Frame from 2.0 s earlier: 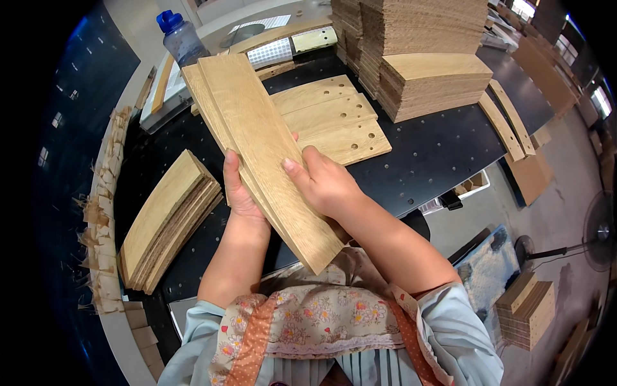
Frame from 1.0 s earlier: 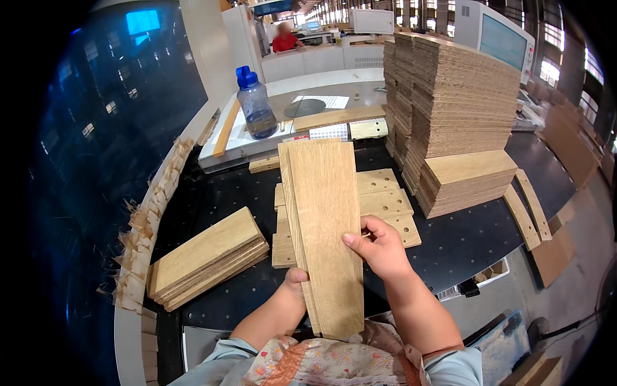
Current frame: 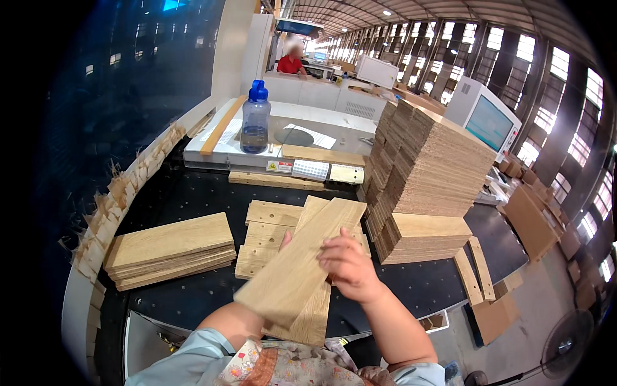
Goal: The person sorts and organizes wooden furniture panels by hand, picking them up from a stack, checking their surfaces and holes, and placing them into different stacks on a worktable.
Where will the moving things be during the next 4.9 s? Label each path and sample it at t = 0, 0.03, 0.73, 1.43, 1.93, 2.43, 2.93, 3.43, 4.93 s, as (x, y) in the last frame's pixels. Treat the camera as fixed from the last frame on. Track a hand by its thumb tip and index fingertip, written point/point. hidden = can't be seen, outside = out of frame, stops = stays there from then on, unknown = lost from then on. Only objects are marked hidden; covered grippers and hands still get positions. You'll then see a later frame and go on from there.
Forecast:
plain wooden panel with small white sticker: (304, 259) (304, 263) (307, 238) (306, 243) (253, 289) (247, 243) (216, 190) (209, 197) (219, 185)
plain wooden panel: (307, 289) (312, 304) (294, 277) (301, 243) (260, 271) hidden hidden hidden hidden
wooden panels with drilled holes: (276, 180) (276, 180) (276, 180) (276, 180) (276, 180) (276, 180) (276, 180) (271, 170) (298, 233)
left hand: (288, 230)/(329, 230) (287, 231)/(329, 230) (286, 235)/(322, 229) (314, 270)/(298, 229) (264, 315)/(305, 303) (234, 270)/(247, 208) (208, 211)/(216, 174) (202, 215)/(208, 182) (213, 204)/(220, 166)
right hand: (330, 272)/(322, 266) (330, 276)/(320, 270) (331, 290)/(346, 257) (305, 323)/(313, 270) (336, 321)/(281, 325) (293, 302)/(279, 269) (320, 234)/(319, 229) (318, 195)/(328, 191) (337, 266)/(324, 233)

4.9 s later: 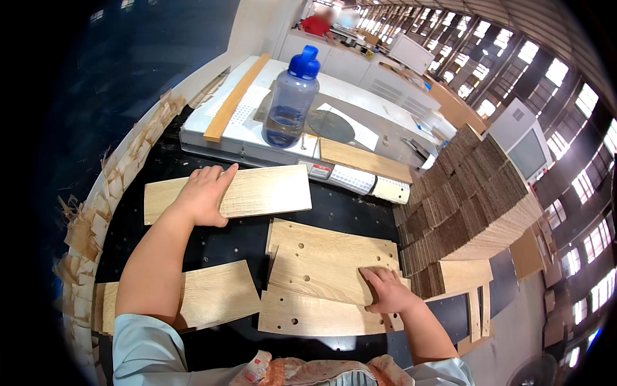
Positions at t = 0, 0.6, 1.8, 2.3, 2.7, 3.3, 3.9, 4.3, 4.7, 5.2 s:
plain wooden panel with small white sticker: (229, 194) (249, 194) (249, 199) (249, 196) (249, 198) (250, 200) (313, 223) (352, 309) (340, 356) (333, 357)
wooden panels with drilled holes: (333, 270) (362, 286) stops
left hand: (220, 221)/(232, 165) (235, 214)/(258, 163) (238, 224)/(257, 169) (239, 223)/(256, 166) (237, 223)/(257, 168) (239, 225)/(259, 171) (281, 245)/(344, 197) (319, 329)/(369, 279) (314, 373)/(335, 333) (311, 377)/(328, 339)
right hand: (368, 307)/(361, 269) (328, 230)/(326, 213) (334, 227)/(336, 226) (359, 227)/(360, 230) (346, 232)/(348, 221) (348, 226)/(351, 229) (383, 277)/(390, 275) (410, 325)/(414, 324) (388, 362)/(390, 359) (385, 364)/(387, 360)

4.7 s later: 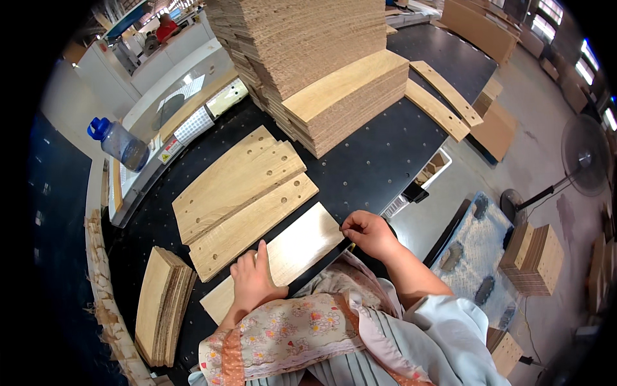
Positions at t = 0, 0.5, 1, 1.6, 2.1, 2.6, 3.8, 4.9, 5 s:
plain wooden panel with small white sticker: (280, 261) (281, 265) (284, 268) (281, 267) (283, 268) (280, 268) (295, 228) (397, 164) (397, 164)
left hand: (282, 290)/(260, 243) (290, 294)/(267, 252) (294, 294)/(269, 252) (293, 293)/(268, 251) (293, 295)/(268, 252) (294, 294)/(269, 252) (298, 264)/(272, 214) (301, 194)/(287, 156) (297, 160)/(273, 122)
right hand: (346, 233)/(344, 229) (345, 237)/(345, 231) (352, 236)/(351, 232) (349, 236)/(347, 234) (353, 230)/(353, 228) (351, 241)/(348, 235) (297, 239)/(293, 224) (355, 176)/(367, 148) (346, 184)/(356, 155)

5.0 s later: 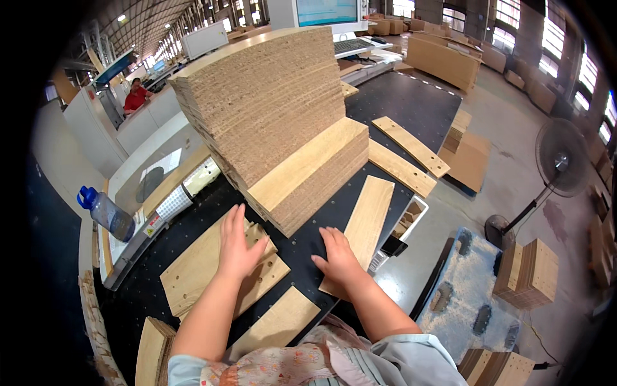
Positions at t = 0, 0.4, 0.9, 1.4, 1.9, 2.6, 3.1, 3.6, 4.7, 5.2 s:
plain wooden panel: (308, 162) (310, 163) (289, 204) (229, 247) (227, 267) (242, 279) (224, 291) (254, 337) stops
left hand: (266, 243)/(241, 208) (279, 216)/(249, 192) (255, 288)/(222, 260) (198, 340)/(226, 326) (193, 346)/(235, 343) (167, 319)/(202, 309) (194, 324)/(246, 317) (252, 370)/(234, 342) (255, 366)/(244, 338) (262, 365)/(248, 338)
right hand: (316, 258)/(323, 230) (317, 263)/(322, 239) (306, 243)/(310, 227) (256, 257)/(256, 226) (249, 258)/(248, 235) (252, 269)/(252, 243) (248, 303)/(241, 281) (352, 239)/(349, 234) (313, 300)/(310, 291) (321, 294)/(318, 283)

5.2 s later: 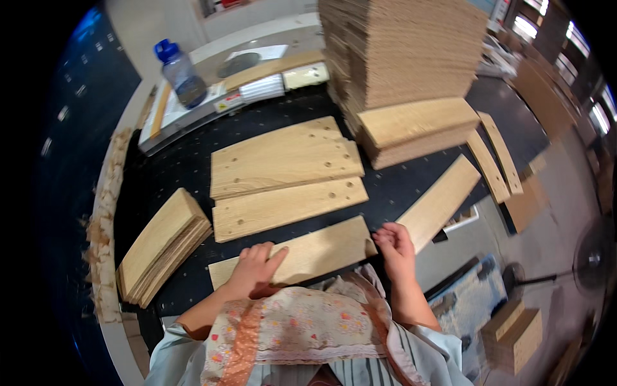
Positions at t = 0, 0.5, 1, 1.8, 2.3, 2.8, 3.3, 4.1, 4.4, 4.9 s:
plain wooden panel: (294, 256) (202, 132) (188, 156) (176, 152) (174, 153) (171, 151) (173, 150) (176, 152) (177, 150) (177, 143)
left hand: (282, 284)/(284, 250) (185, 172)/(185, 124) (178, 180)/(180, 155) (177, 146)/(178, 152) (176, 153)/(176, 155) (173, 139)/(178, 145) (171, 138)/(177, 143) (168, 141)/(172, 150) (169, 140)/(173, 151) (176, 136)/(175, 132)
right hand: (380, 238)/(383, 226) (361, 243)/(362, 238) (363, 269)/(367, 252) (370, 261)/(371, 249) (373, 262)/(378, 250) (375, 252)/(381, 237) (371, 253)/(377, 239) (364, 256)/(368, 241) (365, 253)/(365, 242) (354, 255)/(356, 242)

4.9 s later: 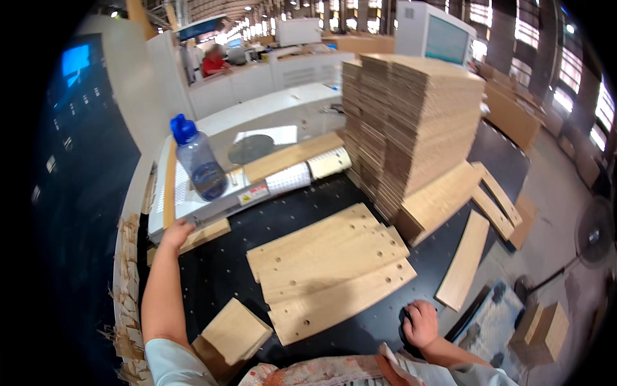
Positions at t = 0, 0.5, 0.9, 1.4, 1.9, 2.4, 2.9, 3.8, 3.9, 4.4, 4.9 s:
plain wooden panel with small white sticker: (465, 261) (465, 261) (465, 261) (465, 261) (465, 261) (465, 261) (460, 259) (508, 248) (505, 245) (469, 230) (460, 234)
plain wooden panel: (193, 238) (168, 255) stops
wooden panels with drilled holes: (333, 262) (340, 259) (338, 258) (294, 208) (292, 216) (300, 228) (311, 230) stops
left hand: (192, 230)/(187, 224) (317, 295)/(321, 251) (313, 289)/(316, 244) (274, 234)/(278, 197) (277, 215)/(271, 213) (290, 233)/(278, 221) (350, 280)/(337, 257) (344, 280)/(334, 258) (345, 279)/(335, 258) (347, 281)/(336, 260) (354, 281)/(340, 260)
right hand: (406, 322)/(406, 311) (396, 328)/(397, 318) (388, 333)/(388, 323) (391, 339)/(385, 328) (397, 342)/(386, 329) (395, 334)/(393, 325) (450, 299)/(445, 303) (483, 295)/(485, 287) (480, 296)/(481, 288) (466, 299)/(468, 292) (465, 301)/(465, 294)

